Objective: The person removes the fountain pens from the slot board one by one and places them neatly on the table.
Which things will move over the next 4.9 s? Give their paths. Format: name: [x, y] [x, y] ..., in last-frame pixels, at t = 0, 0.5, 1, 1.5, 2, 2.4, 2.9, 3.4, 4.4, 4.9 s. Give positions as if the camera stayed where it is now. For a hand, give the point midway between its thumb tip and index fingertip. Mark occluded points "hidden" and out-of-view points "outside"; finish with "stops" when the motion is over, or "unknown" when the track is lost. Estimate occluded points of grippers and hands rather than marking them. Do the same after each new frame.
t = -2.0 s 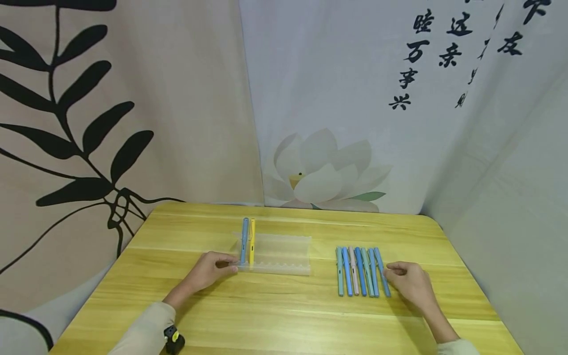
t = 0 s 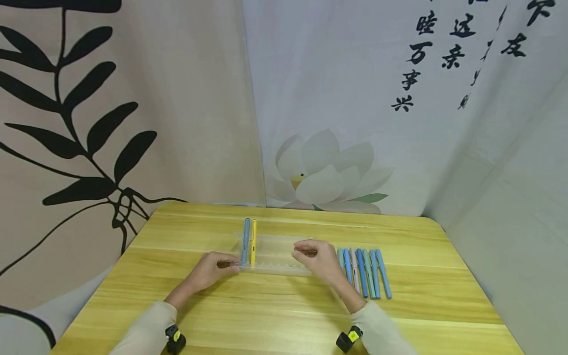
yellow fountain pen: [254, 244] [254, 244] [254, 244] [254, 244] [254, 244] [254, 243] [255, 238] [261, 236] [286, 236] [303, 237]
right hand: [288, 249] [270, 251] [256, 252] [248, 253] [248, 253] [247, 254] [248, 247] [254, 244] [279, 244] [297, 244]

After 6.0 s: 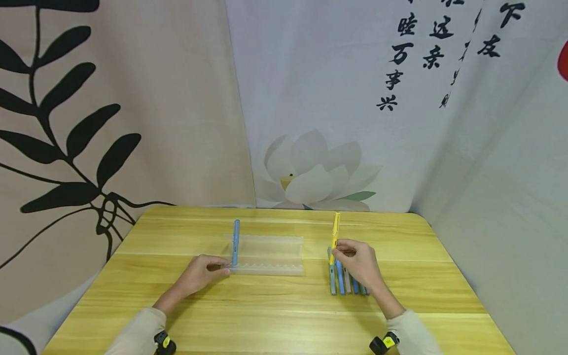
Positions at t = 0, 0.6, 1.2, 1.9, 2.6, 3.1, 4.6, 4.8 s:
yellow fountain pen: [335, 239] [360, 242] [379, 250] [387, 263] [384, 267] [382, 268] [378, 271] [378, 271]
right hand: [327, 247] [352, 250] [372, 257] [382, 269] [381, 274] [381, 274] [357, 254] [347, 252]

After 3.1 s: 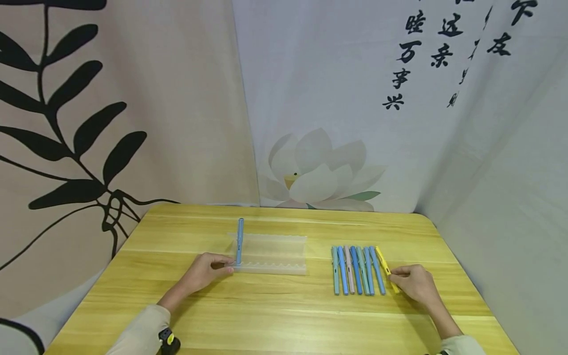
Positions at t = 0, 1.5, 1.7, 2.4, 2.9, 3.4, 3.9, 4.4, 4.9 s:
right hand: [385, 275] [361, 254] [351, 252] [313, 249] [292, 249] [272, 249] [256, 250] [243, 252] [238, 251]

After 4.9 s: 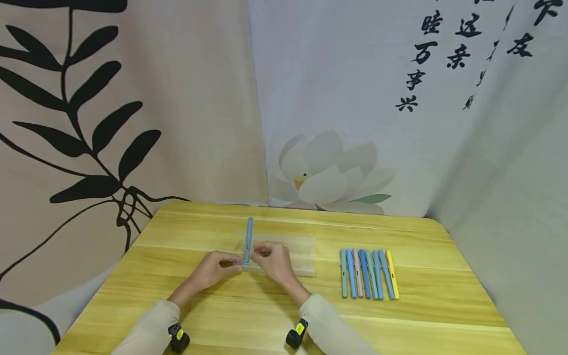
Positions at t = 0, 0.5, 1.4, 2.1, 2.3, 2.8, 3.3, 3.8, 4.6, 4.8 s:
blue fountain pen: [248, 242] [248, 242] [248, 242] [250, 237] [254, 236] [264, 237] [275, 235] [294, 235] [323, 235] [328, 236]
right hand: [246, 250] [244, 249] [242, 251] [245, 244] [248, 243] [257, 244] [270, 243] [287, 243] [316, 244] [322, 245]

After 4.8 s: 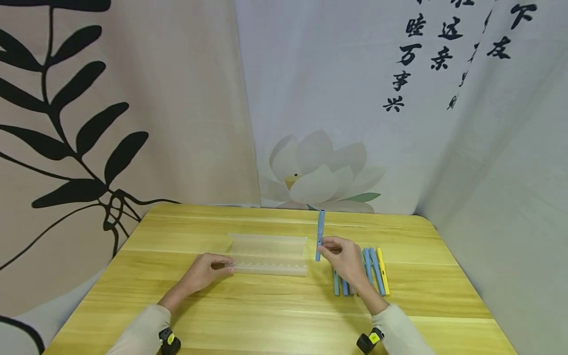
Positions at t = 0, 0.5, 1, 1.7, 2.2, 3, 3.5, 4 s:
blue fountain pen: [319, 236] [336, 238] [357, 241] [379, 248] [393, 255] [396, 267] [395, 269] [392, 271]
right hand: [314, 244] [330, 247] [350, 250] [373, 254] [387, 262] [391, 273] stops

